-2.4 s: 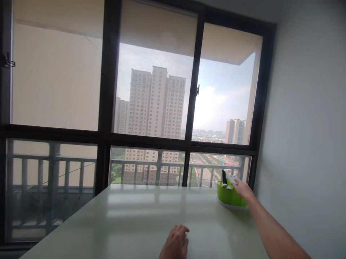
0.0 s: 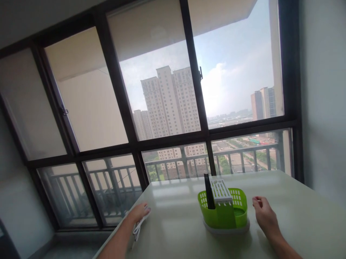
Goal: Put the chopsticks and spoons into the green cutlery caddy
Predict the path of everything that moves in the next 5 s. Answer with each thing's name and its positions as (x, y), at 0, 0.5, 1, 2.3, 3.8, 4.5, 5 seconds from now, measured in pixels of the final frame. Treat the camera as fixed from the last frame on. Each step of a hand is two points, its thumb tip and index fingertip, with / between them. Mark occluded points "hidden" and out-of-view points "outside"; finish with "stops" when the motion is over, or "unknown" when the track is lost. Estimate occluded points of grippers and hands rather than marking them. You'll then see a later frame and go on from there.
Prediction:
green cutlery caddy: (223, 208) (223, 208) (223, 208) (223, 208) (227, 207) (198, 185) (170, 183)
bundle of black chopsticks: (209, 192) (209, 192) (209, 192) (136, 220) (152, 218) stops
right hand: (254, 199)/(255, 200) (255, 199)/(256, 200) (254, 197)/(254, 199) (253, 199)/(253, 201) (253, 199)/(251, 202) (239, 211)/(232, 201) (241, 210)/(236, 206)

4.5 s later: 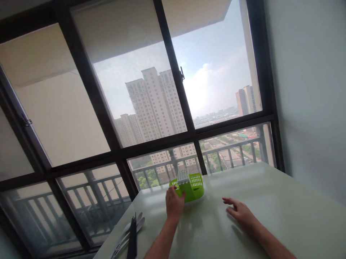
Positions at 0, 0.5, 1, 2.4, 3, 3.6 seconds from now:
green cutlery caddy: (188, 188) (160, 190) hidden (146, 194) stops
left hand: (183, 192)/(177, 187) (151, 196)/(149, 193) unknown
right hand: (229, 209)/(222, 200) (230, 207)/(226, 204) (230, 206)/(227, 205) (227, 220)/(220, 208) (228, 220)/(221, 209) (227, 219)/(223, 211)

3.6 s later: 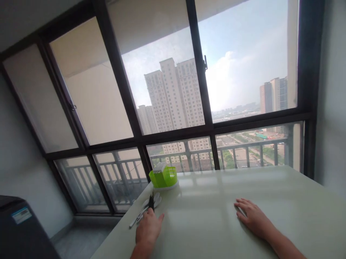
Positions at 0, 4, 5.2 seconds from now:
bunch of white spoons: (145, 211) (145, 211) (171, 200)
bundle of black chopsticks: (151, 205) (261, 233) (266, 236)
left hand: (163, 213)/(156, 216) (235, 258)/(235, 245) (170, 207)/(172, 206)
right hand: (238, 213)/(234, 205) (263, 220)/(262, 225) (241, 215)/(245, 222)

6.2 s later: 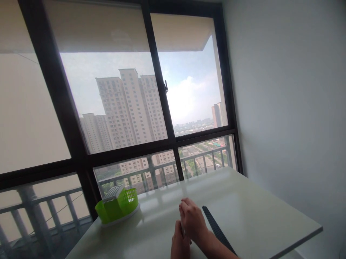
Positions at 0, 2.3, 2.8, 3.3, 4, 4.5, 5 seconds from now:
green cutlery caddy: (117, 206) (117, 206) (122, 203) (151, 196) (184, 188) stops
bunch of white spoons: (182, 229) hidden (193, 241) stops
right hand: (182, 209)/(177, 210) (214, 197)/(215, 202) (215, 196)/(215, 198) (215, 195)/(214, 197) (215, 196)/(215, 200) (213, 214)/(217, 215) (217, 229)/(218, 225)

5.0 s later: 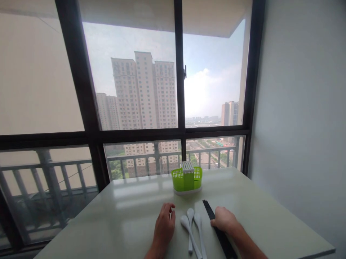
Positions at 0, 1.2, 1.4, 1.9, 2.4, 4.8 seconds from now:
pair of black chopsticks: hidden (209, 201) (206, 205) (205, 204) (193, 188) (180, 169)
left hand: (172, 211)/(175, 209) (179, 211)/(181, 212) (191, 220)/(194, 219) (203, 218)/(206, 217) (194, 200)/(194, 201) (171, 206)/(173, 209)
right hand: (214, 223)/(216, 220) (208, 200)/(210, 202) (205, 206)/(205, 207) (203, 205)/(203, 208) (192, 187)/(192, 189) (177, 155)/(182, 155)

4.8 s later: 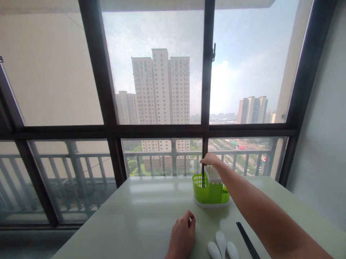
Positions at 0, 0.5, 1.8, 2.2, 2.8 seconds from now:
left hand: (192, 218)/(194, 223) (193, 216)/(194, 221) (194, 216)/(194, 221) (195, 216)/(194, 220) (200, 217)/(199, 220)
right hand: (199, 156)/(206, 157) (246, 238)/(254, 242) (233, 231)/(237, 232) (253, 247)/(246, 240) (242, 209)/(241, 208)

